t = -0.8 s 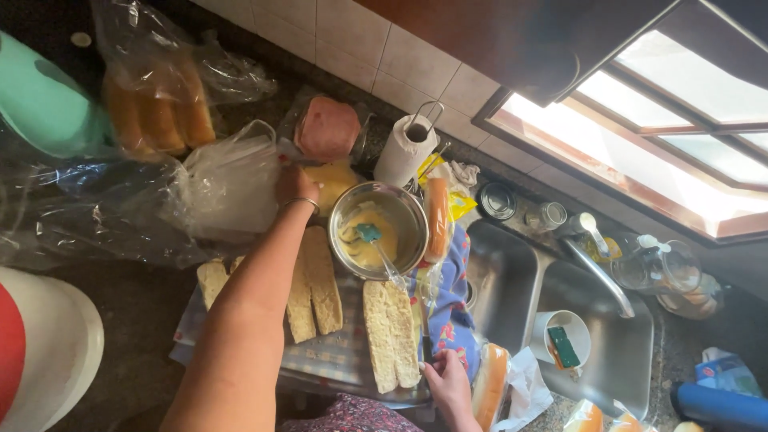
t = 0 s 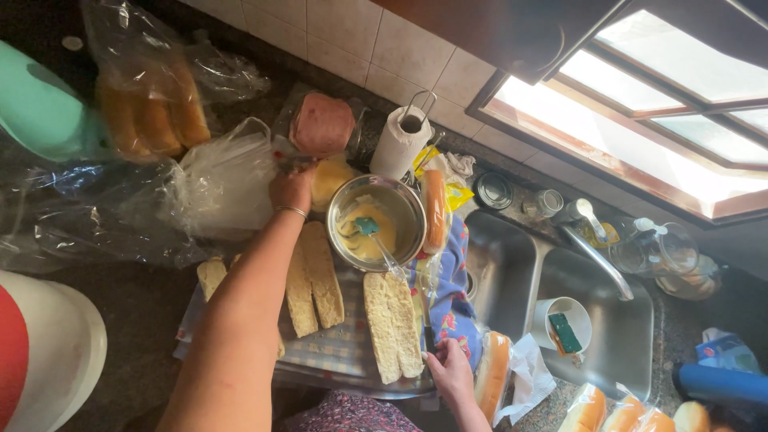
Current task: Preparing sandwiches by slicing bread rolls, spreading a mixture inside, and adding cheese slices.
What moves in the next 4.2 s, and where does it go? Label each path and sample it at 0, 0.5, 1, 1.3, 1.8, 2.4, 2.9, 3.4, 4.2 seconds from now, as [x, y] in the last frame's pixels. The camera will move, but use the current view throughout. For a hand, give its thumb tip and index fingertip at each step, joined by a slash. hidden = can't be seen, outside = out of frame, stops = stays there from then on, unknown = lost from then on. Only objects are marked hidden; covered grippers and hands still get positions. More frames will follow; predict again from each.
yellow cheese slice: [328, 179] [327, 179] [322, 171] [311, 173] [311, 178] [346, 356] [350, 344] stops
black-handled knife: [427, 322] [429, 323] [428, 323] [428, 323] [427, 322] [454, 371] [375, 378] [370, 374] [385, 411]
left hand: [314, 166]/[318, 161] [307, 174]/[313, 168] [304, 154]/[305, 153] [292, 159]/[293, 157] [304, 161]/[293, 155] [344, 357]/[355, 319] [325, 342]/[344, 323] [331, 347]/[338, 345] [329, 349]/[332, 346]
right hand: [425, 353]/[435, 349] [427, 353]/[437, 349] [427, 352]/[437, 350] [426, 353]/[436, 351] [424, 349]/[435, 346] [441, 364]/[440, 366] [386, 418]/[388, 387] [369, 389]/[367, 373] outside/[396, 416]

